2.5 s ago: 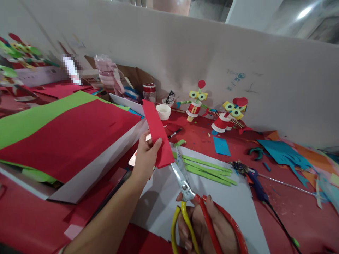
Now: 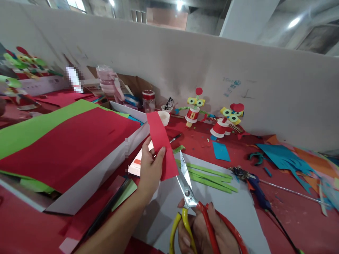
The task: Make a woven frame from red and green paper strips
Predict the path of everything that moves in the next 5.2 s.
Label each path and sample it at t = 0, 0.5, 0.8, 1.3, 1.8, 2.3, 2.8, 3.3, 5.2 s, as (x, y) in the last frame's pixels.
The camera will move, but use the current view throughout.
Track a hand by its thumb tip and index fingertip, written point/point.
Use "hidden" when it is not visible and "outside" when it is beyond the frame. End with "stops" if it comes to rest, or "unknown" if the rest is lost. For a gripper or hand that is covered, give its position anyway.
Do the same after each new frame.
scissors with red and yellow handles: (191, 201) (193, 199) (192, 199) (193, 199) (191, 198) (190, 199) (198, 198) (195, 193) (195, 196)
red paper strip: (162, 145) (168, 148) (171, 152) (171, 155) (169, 153) (166, 159) (176, 169) (170, 167) (178, 186)
left hand: (166, 149)/(155, 137) (170, 153)/(159, 140) (174, 154)/(173, 148) (175, 153)/(173, 151) (175, 155)/(173, 151) (168, 150)/(172, 149) (177, 158)/(176, 155) (174, 157)/(173, 153) (174, 153)/(174, 150)
right hand: (207, 200)/(181, 205) (210, 198)/(184, 203) (209, 199)/(183, 205) (210, 198)/(181, 206) (211, 200)/(183, 195) (210, 200)/(179, 222) (212, 197)/(185, 209) (218, 197)/(184, 203) (209, 210)/(192, 203)

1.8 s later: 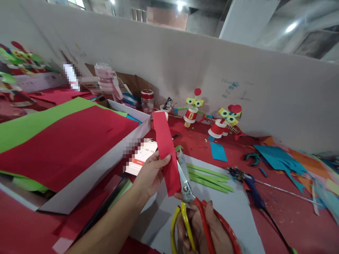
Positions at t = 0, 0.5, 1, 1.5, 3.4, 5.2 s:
red paper strip: (167, 153) (164, 158) (174, 168) (168, 166) (175, 185) (171, 187)
left hand: (173, 155)/(171, 151) (166, 150)/(170, 149) (175, 158)/(174, 155) (172, 157)/(171, 153) (172, 153)/(172, 150) (169, 151)/(171, 151)
right hand: (207, 200)/(180, 195) (207, 200)/(175, 221) (208, 197)/(182, 208) (215, 197)/(181, 202) (206, 209)/(188, 203) (193, 211)/(183, 200)

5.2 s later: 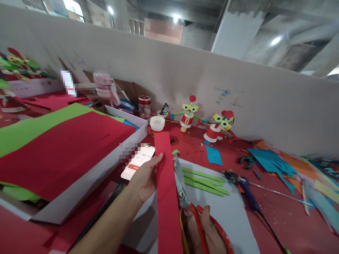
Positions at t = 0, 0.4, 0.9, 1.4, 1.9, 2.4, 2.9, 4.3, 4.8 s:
scissors with red and yellow handles: (184, 203) (194, 195) (202, 191) (200, 191) (188, 198) (176, 210) (175, 210) (185, 204) (183, 203)
red paper strip: (167, 192) (152, 132) (183, 179) (183, 169) (159, 142) (150, 140) (149, 140) (167, 154) (168, 167)
left hand: (165, 156)/(168, 156) (138, 147)/(135, 145) (183, 177)/(180, 162) (186, 183)/(186, 168) (164, 157)/(161, 152) (157, 152)/(154, 146) (155, 151)/(153, 145) (173, 167)/(172, 157) (173, 162)/(172, 159)
right hand: (189, 215)/(180, 204) (214, 201)/(183, 197) (185, 210)/(190, 186) (191, 201)/(187, 190) (203, 203)/(179, 193) (196, 215)/(166, 216) (196, 214)/(166, 216) (207, 204)/(175, 205) (204, 204)/(172, 205)

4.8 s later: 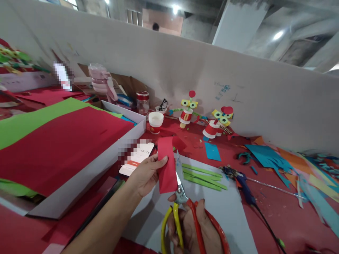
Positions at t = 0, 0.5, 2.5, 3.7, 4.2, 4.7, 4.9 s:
scissors with red and yellow handles: (182, 197) (183, 196) hidden (251, 233) stops
red paper strip: (167, 162) (168, 164) (187, 179) (206, 203) (174, 228) (170, 222) (170, 220)
left hand: (171, 157)/(171, 155) (173, 159)/(172, 156) (170, 172)/(176, 164) (194, 200)/(197, 198) (151, 228)/(167, 220) (167, 240)/(180, 226) (167, 237)/(179, 224)

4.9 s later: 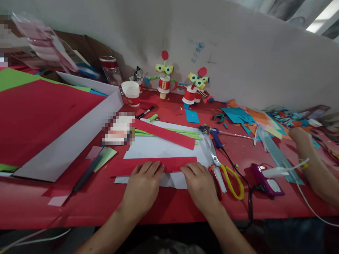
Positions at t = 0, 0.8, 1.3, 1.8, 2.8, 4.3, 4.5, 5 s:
red paper strip: (156, 166) (155, 158) (157, 160) (158, 160) (156, 158) (152, 159) stops
left hand: (155, 175)/(164, 167) (155, 163)/(158, 165) (165, 168)/(166, 167) (167, 162)/(161, 166) (167, 162)/(163, 163) (122, 154)/(125, 158) (116, 155)/(124, 158) (129, 180)/(131, 160)
right hand: (188, 173)/(180, 169) (183, 167)/(186, 171) (181, 166)/(182, 169) (187, 164)/(189, 167) (193, 168)/(187, 167) (161, 184)/(165, 162) stops

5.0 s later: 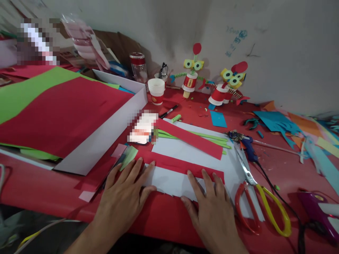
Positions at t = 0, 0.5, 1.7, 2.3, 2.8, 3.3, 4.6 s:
left hand: (152, 185)/(155, 163) (152, 184)/(158, 164) (164, 187)/(170, 167) (199, 172)/(203, 172) (199, 171)/(209, 171) (200, 177)/(211, 177) (186, 173)/(194, 172)
right hand: (186, 195)/(189, 171) (199, 199)/(201, 176) (202, 200)/(206, 178) (219, 192)/(213, 177) (220, 176)/(219, 176) (229, 182)/(218, 176) (202, 196)/(206, 174)

